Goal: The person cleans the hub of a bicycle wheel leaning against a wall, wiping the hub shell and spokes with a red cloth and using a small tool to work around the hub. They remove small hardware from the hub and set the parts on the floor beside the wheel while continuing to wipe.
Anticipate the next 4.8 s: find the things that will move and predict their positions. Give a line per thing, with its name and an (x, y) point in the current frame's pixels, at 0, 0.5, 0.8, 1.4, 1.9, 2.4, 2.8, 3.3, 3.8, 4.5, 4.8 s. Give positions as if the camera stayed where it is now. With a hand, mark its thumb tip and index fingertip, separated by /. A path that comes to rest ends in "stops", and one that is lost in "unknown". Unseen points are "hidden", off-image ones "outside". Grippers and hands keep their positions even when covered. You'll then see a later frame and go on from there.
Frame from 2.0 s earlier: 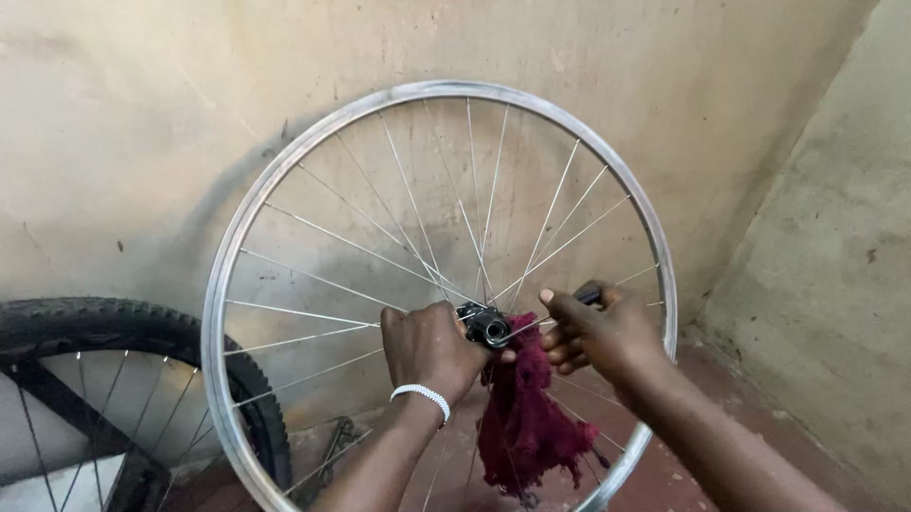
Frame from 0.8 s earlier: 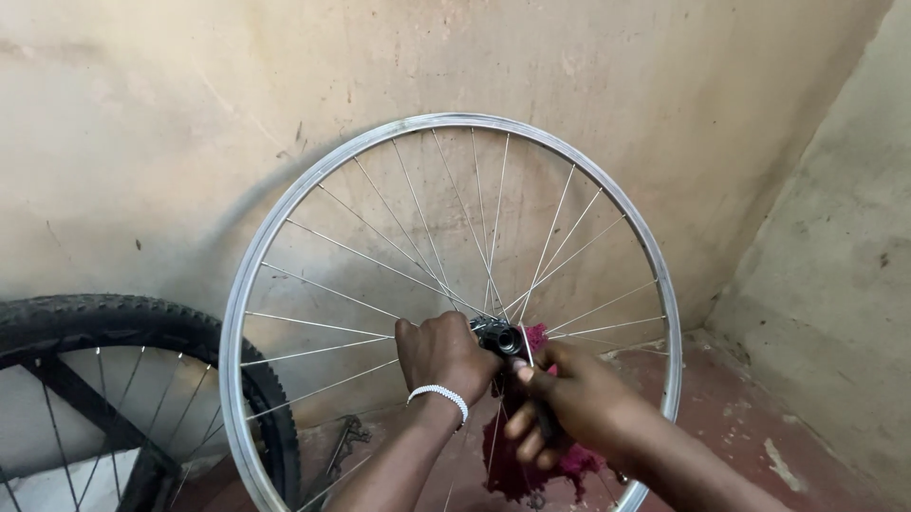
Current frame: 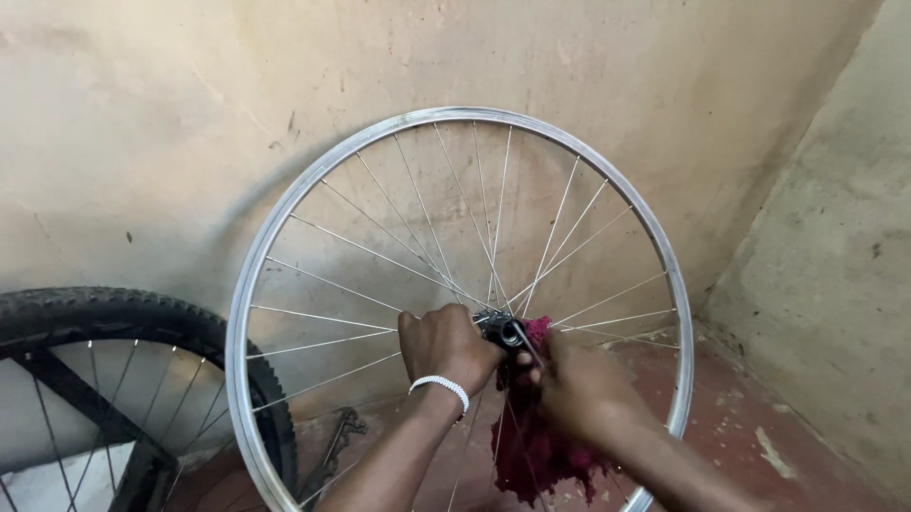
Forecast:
silver bicycle wheel without tire: (478, 326) (483, 323) (481, 320) (462, 310) (459, 308) (449, 289) (447, 291) (453, 293) stops
dark red cloth: (535, 441) (545, 421) (538, 408) (526, 420) (522, 422) (513, 391) (521, 413) (507, 424) (514, 421) (521, 405) (520, 414)
small black-handled metal tool: (541, 363) (564, 322) (581, 314) (517, 331) (513, 318) (540, 303) hidden hidden hidden (533, 303) (537, 303)
left hand: (488, 340)/(475, 347) (486, 347)/(488, 347) (483, 340)/(488, 345) (472, 332)/(475, 338) (473, 327)/(473, 332) (466, 319)/(466, 314) (478, 319)/(464, 309) (474, 318)/(470, 311) (467, 323)/(468, 315) (471, 323)/(466, 317) (464, 323)/(469, 327)
right hand: (545, 370)/(544, 369) (532, 345)/(534, 330) (562, 334)/(564, 324) (530, 336)/(519, 338) (520, 326)/(517, 311) (517, 318)/(520, 329) (514, 313)/(524, 299) (512, 325)/(519, 313) (510, 325)/(516, 309) (511, 323)/(519, 320) (526, 322)/(530, 314)

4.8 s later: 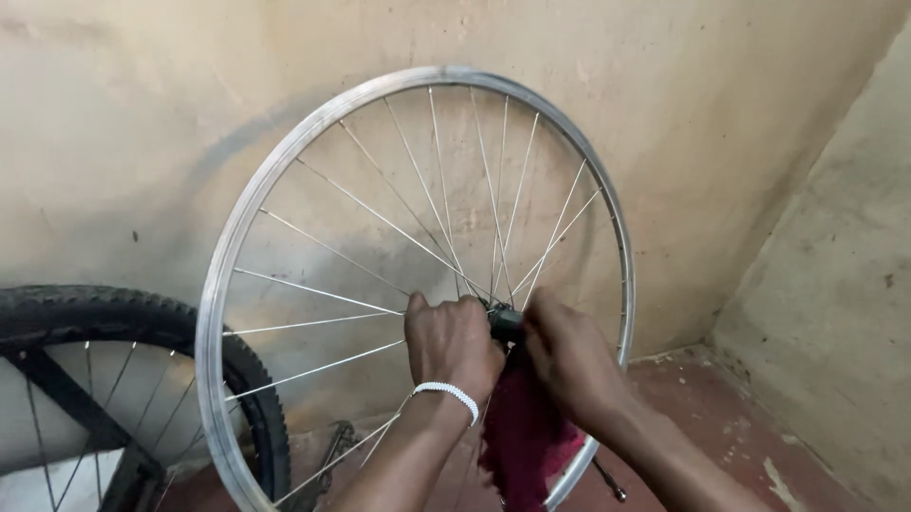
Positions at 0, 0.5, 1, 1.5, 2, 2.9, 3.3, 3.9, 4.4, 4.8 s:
dark red cloth: (525, 427) (522, 426) (522, 413) (524, 410) (526, 402) (536, 427) (535, 406) (527, 400) (521, 398) (571, 410)
small black-handled metal tool: (542, 317) (549, 317) (555, 316) (558, 318) (560, 317) (522, 314) (559, 309) (566, 313) (564, 319) (587, 319)
left hand: (471, 334)/(476, 339) (473, 341)/(479, 344) (472, 332)/(482, 338) (476, 330)/(483, 337) (473, 331)/(478, 337) (481, 331)/(483, 337) (478, 334)/(487, 336) (479, 334)/(486, 339) (480, 333)/(482, 338) (493, 330)/(485, 334)
right hand: (533, 334)/(537, 326) (534, 344)/(532, 331) (532, 334)/(529, 329) (540, 328)/(530, 330) (531, 330)/(507, 330) (536, 329)/(539, 322) (536, 326)/(533, 324) (538, 326)/(530, 333) (533, 330)/(516, 328) (560, 337)/(540, 349)

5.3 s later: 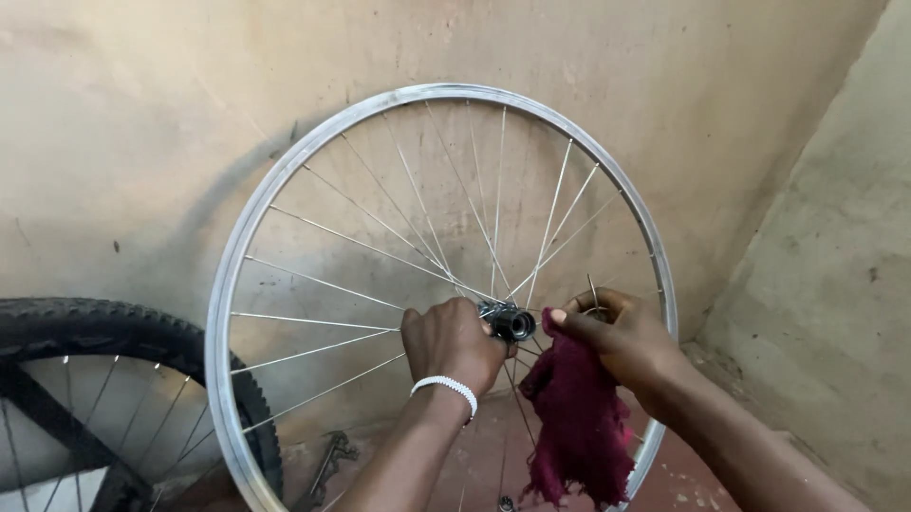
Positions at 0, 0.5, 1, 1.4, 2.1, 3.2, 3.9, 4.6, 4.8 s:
silver bicycle wheel without tire: (473, 316) (477, 329) (494, 339) (499, 331) (496, 339) (495, 365) (492, 371) stops
dark red cloth: (576, 415) (555, 427) (517, 452) (501, 447) (496, 474) (555, 458) (543, 460) (535, 453) (536, 454)
small black-handled metal tool: (596, 306) (586, 310) (563, 338) (565, 349) (571, 368) (561, 346) (555, 352) stops
left hand: (488, 343)/(493, 343) (492, 359)/(493, 356) (483, 357)/(488, 337) (479, 358)/(476, 319) (546, 393)/(516, 402) (507, 394)/(501, 377) (544, 399)/(495, 374) (521, 411)/(488, 374) (531, 418)/(489, 375)
right hand: (546, 319)/(560, 317) (545, 329)/(547, 315) (533, 339)/(521, 340) (546, 341)/(528, 343) (554, 354)/(538, 347) (541, 369)/(532, 356) (544, 385)/(526, 357) (541, 383)/(534, 358) (539, 381)/(535, 362)

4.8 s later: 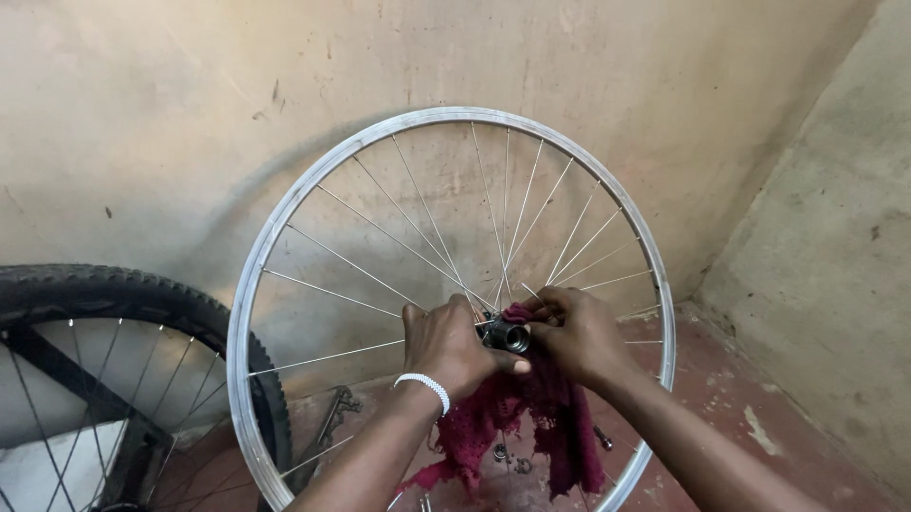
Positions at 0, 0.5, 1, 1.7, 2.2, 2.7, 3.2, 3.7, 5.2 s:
silver bicycle wheel without tire: (477, 327) (476, 318) (468, 307) (473, 313) (475, 316) (480, 324) (484, 315) (472, 296) (473, 295)
dark red cloth: (522, 401) (541, 379) (612, 367) (555, 389) (552, 391) (545, 407) (562, 396) (555, 375) (542, 381)
small black-handled metal tool: (545, 306) (600, 286) (580, 269) (543, 293) (552, 291) (546, 306) (553, 290) (556, 276) (546, 278)
left hand: (516, 369)/(476, 328) (511, 361)/(474, 319) (518, 361)/(472, 305) (511, 354)/(486, 309) (513, 360)/(486, 312) (509, 365)/(491, 324) (533, 367)/(492, 315) (528, 342)/(484, 296) (503, 312)/(488, 295)
right hand: (528, 333)/(524, 314) (578, 281)/(570, 269) (547, 287)/(555, 262) (517, 315)/(510, 298) (517, 316)/(522, 300) (516, 327)/(517, 320) (523, 321)/(536, 309) (524, 306)/(530, 296) (517, 300)/(529, 303)

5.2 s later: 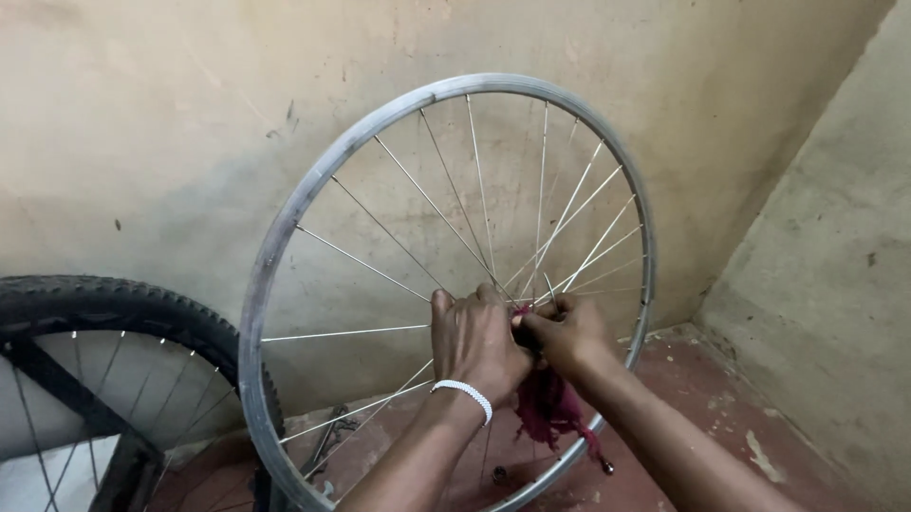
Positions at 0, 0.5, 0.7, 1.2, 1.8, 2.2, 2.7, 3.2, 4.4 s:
dark red cloth: (548, 401) (553, 402) (553, 399) (544, 398) (544, 394) (549, 386) (562, 369) (586, 369) (627, 390)
small black-handled metal tool: (552, 300) (567, 305) (562, 302) (547, 303) (553, 292) (573, 295) (588, 289) (612, 285) (526, 337)
left hand: (513, 331)/(498, 314) (527, 342)/(496, 315) (530, 336)/(494, 315) (520, 325)/(496, 317) (523, 336)/(505, 317) (519, 334)/(503, 306) (538, 337)/(504, 300) (547, 348)/(501, 298) (474, 323)/(478, 298)
right hand: (525, 321)/(536, 324) (538, 314)/(543, 318) (524, 312)/(535, 314) (515, 327)/(520, 319) (530, 322)/(533, 319) (547, 307)/(550, 308) (561, 301)/(560, 304) (585, 305)/(589, 321) (524, 348)/(517, 329)

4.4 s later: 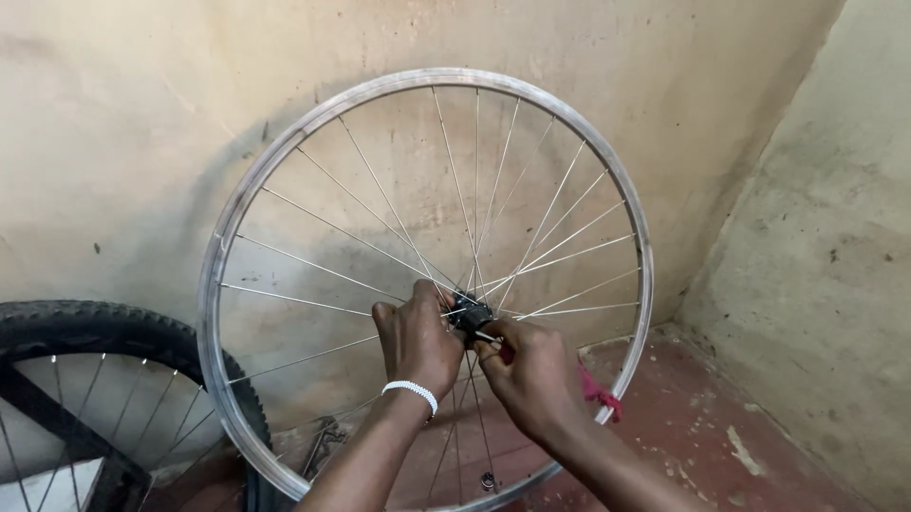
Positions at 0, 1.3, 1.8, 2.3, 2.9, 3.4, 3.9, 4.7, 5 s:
silver bicycle wheel without tire: (448, 304) (454, 311) (462, 314) (461, 315) (452, 309) (481, 300) (543, 308) (541, 397) (513, 395)
dark red cloth: (589, 387) (533, 410) (527, 411) (526, 413) (571, 399) (497, 425) (597, 436) outside (597, 481)
small black-handled metal tool: (492, 340) (549, 300) (545, 301) (537, 304) (593, 285) (599, 304) (605, 324) hidden hidden
left hand: (446, 329)/(448, 305) (479, 335)/(448, 308) (467, 341)/(452, 314) (470, 341)/(454, 314) (467, 337)/(452, 307) (479, 341)/(488, 314) (294, 215)/(291, 250) (556, 465)/(529, 366) (537, 447)/(477, 364)
right hand: (490, 351)/(485, 333) (523, 301)/(520, 326) (517, 308)/(524, 329) (506, 316)/(511, 333) (564, 288)/(563, 316) (500, 337)/(479, 358) (580, 348)/(562, 334) (574, 429)/(556, 398) (567, 369)/(567, 355)

